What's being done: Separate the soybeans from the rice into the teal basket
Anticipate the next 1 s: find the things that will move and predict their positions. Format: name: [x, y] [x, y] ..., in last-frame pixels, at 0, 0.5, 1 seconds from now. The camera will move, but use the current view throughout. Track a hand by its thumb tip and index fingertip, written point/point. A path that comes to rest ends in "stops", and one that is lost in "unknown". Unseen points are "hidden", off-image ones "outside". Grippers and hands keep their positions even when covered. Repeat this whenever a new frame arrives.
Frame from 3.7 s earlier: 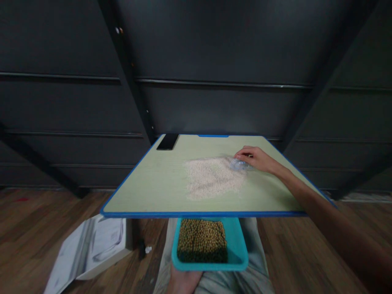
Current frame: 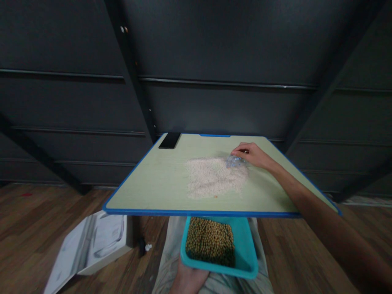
right hand: [232, 153]/[232, 157] [232, 156]/[232, 158] [228, 160]/[228, 164]

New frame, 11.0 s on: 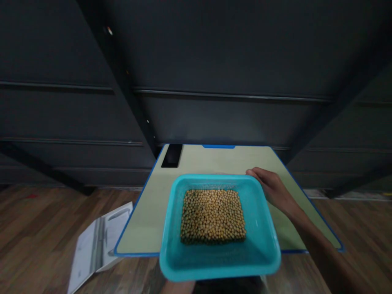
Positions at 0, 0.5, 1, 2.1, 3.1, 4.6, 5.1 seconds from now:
teal plastic basket of soybeans: [219, 225] [252, 163] [273, 153] stops
clear plastic protractor: hidden [230, 194] [230, 194] [230, 194] [207, 165] [182, 199] [196, 210]
right hand: [247, 174]/[250, 186] [274, 157]/[271, 159] [292, 157]/[295, 163] [238, 186]/[239, 187] [210, 167]/[204, 169] [193, 197]/[180, 205] [207, 207]/[195, 216]

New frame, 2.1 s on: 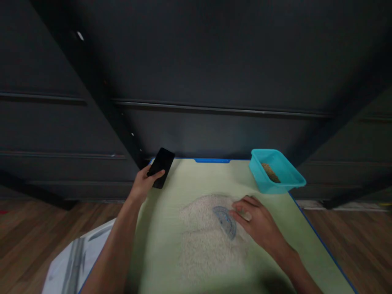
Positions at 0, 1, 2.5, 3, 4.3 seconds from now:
clear plastic protractor: [225, 221] [200, 186] [167, 234] [184, 247] [184, 191]
pile of white rice: [211, 238] [211, 238] [217, 246] [220, 241] [220, 235]
left hand: [166, 170]/[162, 168] [142, 159]/[160, 157] [148, 159]/[164, 159] [148, 159]/[165, 159] [146, 160]/[162, 158]
right hand: [234, 212]/[235, 212] [203, 187]/[197, 189] [180, 230]/[164, 242] [198, 242]/[182, 256] [190, 186]/[187, 188]

